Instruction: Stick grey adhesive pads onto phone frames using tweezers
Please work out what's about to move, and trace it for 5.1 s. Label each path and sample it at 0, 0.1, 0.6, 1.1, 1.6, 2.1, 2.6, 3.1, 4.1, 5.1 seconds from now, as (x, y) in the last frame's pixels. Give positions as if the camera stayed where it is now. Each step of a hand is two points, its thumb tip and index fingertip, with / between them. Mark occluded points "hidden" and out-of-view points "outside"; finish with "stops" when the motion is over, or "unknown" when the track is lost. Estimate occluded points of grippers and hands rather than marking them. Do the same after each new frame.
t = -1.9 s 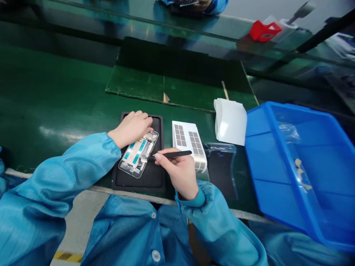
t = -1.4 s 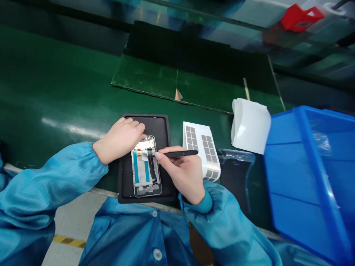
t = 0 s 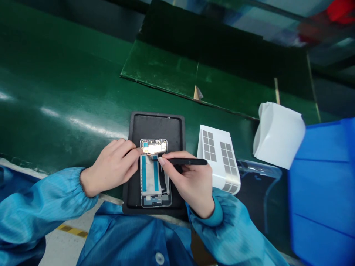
black tweezers: (182, 160) (182, 161) (181, 161) (180, 161) (183, 162) (187, 161) (187, 160) (186, 159) (186, 155) (233, 230)
black foam tray: (155, 164) (155, 164) (155, 164) (155, 164) (155, 164) (155, 164) (155, 164) (155, 164) (161, 177) hidden
phone frame with blue strips: (155, 173) (155, 173) (155, 173) (155, 173) (155, 173) (155, 173) (155, 173) (155, 173) (150, 167) hidden
left hand: (137, 157)/(141, 154) (137, 157)/(141, 154) (137, 158)/(142, 153) (140, 166)/(147, 158) (140, 167)/(147, 158) (139, 166)/(151, 156) (142, 174)/(149, 165) (142, 172)/(149, 162) (126, 158)/(117, 164) (218, 164)/(222, 146)
right hand: (162, 158)/(162, 158) (162, 158)/(162, 158) (162, 158)/(163, 158) (162, 158)/(162, 159) (164, 159)/(164, 158) (167, 158)/(167, 156) (167, 158)/(168, 156) (167, 157)/(168, 155) (170, 156)/(168, 153) (222, 226)/(222, 225)

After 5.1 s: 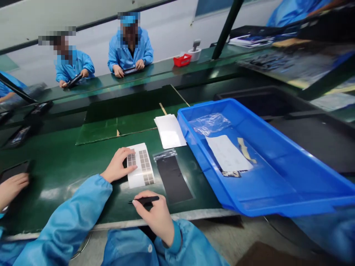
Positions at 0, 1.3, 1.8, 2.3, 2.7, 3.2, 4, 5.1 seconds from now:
black tweezers: (145, 200) (149, 200) (151, 198) (153, 196) (146, 161) (147, 156) (147, 157) (136, 166)
black foam tray: hidden (128, 106) (125, 108) (99, 151) (105, 186) stops
phone frame with blue strips: hidden (128, 106) (124, 108) (92, 148) (100, 182) stops
small grey adhesive pad: hidden hidden hidden hidden hidden hidden (135, 162) (121, 173)
left hand: (135, 165)/(135, 154) (122, 121)/(119, 120) (112, 113)/(110, 116) (93, 129)/(94, 135) (121, 147)/(123, 146) (137, 169)/(137, 156) (137, 169)/(136, 156) (121, 171)/(122, 172)

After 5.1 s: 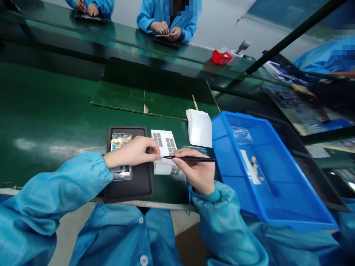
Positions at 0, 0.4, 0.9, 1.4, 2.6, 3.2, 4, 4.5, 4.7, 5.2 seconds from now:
black tweezers: (190, 159) (179, 162) (173, 159) (165, 153) (137, 147) stops
phone frame with blue strips: (121, 157) (121, 157) (121, 157) (122, 156) (125, 164) stops
small grey adhesive pad: (160, 159) (151, 161) (145, 158) (140, 154) (118, 149) stops
left hand: (159, 156)/(158, 157) (151, 157)/(150, 159) (145, 155)/(144, 157) (121, 137)/(122, 135) (110, 149)/(111, 149) (110, 149)/(111, 148) (111, 149)/(112, 148) (111, 149)/(112, 148) (111, 149)/(112, 148) (111, 152)/(114, 149)
right hand: (172, 157)/(175, 155) (164, 159)/(167, 158) (158, 157)/(161, 156) (151, 151)/(154, 152) (125, 148)/(127, 149) stops

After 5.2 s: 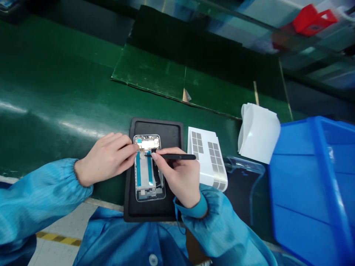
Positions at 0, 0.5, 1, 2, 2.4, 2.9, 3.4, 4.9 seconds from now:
black tweezers: (172, 156) (173, 156) (177, 155) (180, 155) (218, 192) (273, 174) (237, 144) (231, 146)
black foam tray: (154, 170) (154, 170) (154, 170) (154, 170) (150, 167) (57, 114) (53, 110) (53, 110)
phone frame with blue strips: (149, 168) (149, 168) (149, 168) (149, 168) (140, 166) (92, 138) (42, 109) (42, 109)
left hand: (135, 154)/(137, 150) (137, 162)/(141, 154) (136, 166)/(143, 160) (129, 157)/(130, 149) (127, 155)/(115, 164) (80, 96)/(74, 88) (193, 139)/(192, 133) (189, 49)/(177, 45)
right hand: (155, 154)/(156, 154) (156, 153)/(158, 153) (159, 152)/(160, 152) (163, 153)/(165, 153) (200, 188)/(196, 183) (261, 170)/(250, 159) (234, 140)/(222, 138) (227, 142)/(215, 142)

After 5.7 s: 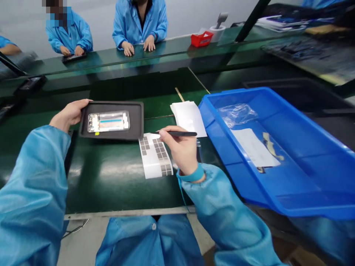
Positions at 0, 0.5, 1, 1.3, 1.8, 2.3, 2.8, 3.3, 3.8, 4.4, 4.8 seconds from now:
black tweezers: (176, 134) (160, 144) (159, 147) (159, 148) (159, 148) (164, 148) (159, 167) (153, 174) (134, 159) (125, 158) (125, 160)
black foam tray: (112, 120) (121, 172) stops
phone frame with blue strips: (109, 121) (114, 172) (115, 171) (115, 171) (115, 171) (115, 171) (115, 171) (115, 171) (119, 171) (116, 175) (117, 175)
small grey adhesive pad: hidden hidden hidden hidden hidden (144, 153) (132, 172) (129, 176) (115, 168) (110, 166) (110, 166)
left hand: (90, 105)/(93, 107) (136, 136)/(138, 132) (148, 160)/(149, 148) (148, 161)/(148, 148) (149, 160)/(148, 147) (149, 164)/(148, 146) (130, 169)/(132, 173) (124, 172)/(127, 173) (118, 150)/(116, 149) (102, 159)/(106, 155) (101, 175)/(104, 169)
right hand: (161, 131)/(162, 132) (148, 148)/(151, 146) (148, 150)/(150, 149) (148, 151)/(150, 149) (148, 150)/(150, 149) (151, 150)/(153, 148) (143, 169)/(146, 166) (138, 174)/(140, 173) (121, 162)/(125, 161) (114, 163)/(117, 163) (115, 164)/(117, 163)

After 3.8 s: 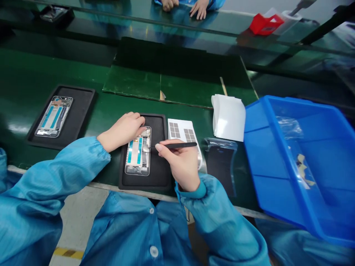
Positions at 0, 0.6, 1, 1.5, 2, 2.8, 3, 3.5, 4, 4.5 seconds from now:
black tweezers: (174, 146) (159, 141) (159, 143) (159, 143) (159, 142) (159, 143) (159, 143) (158, 143) (160, 143) (162, 140)
small grey adhesive pad: (146, 149) (137, 144) stops
left hand: (144, 128)/(141, 126) (129, 134)/(133, 130) (124, 151)/(128, 145) (125, 151)/(127, 145) (125, 151)/(127, 145) (125, 151)/(127, 145) (125, 151)/(127, 145) (130, 157)/(134, 146) (132, 158)/(135, 146) (131, 158)/(138, 149)
right hand: (157, 145)/(160, 144) (144, 143)/(146, 143) (143, 144)/(146, 143) (144, 144)/(145, 143) (144, 144)/(145, 143) (144, 144)/(145, 144) (144, 144)/(145, 144) (144, 144)/(145, 144) (145, 143)/(147, 143) (147, 140)/(149, 139)

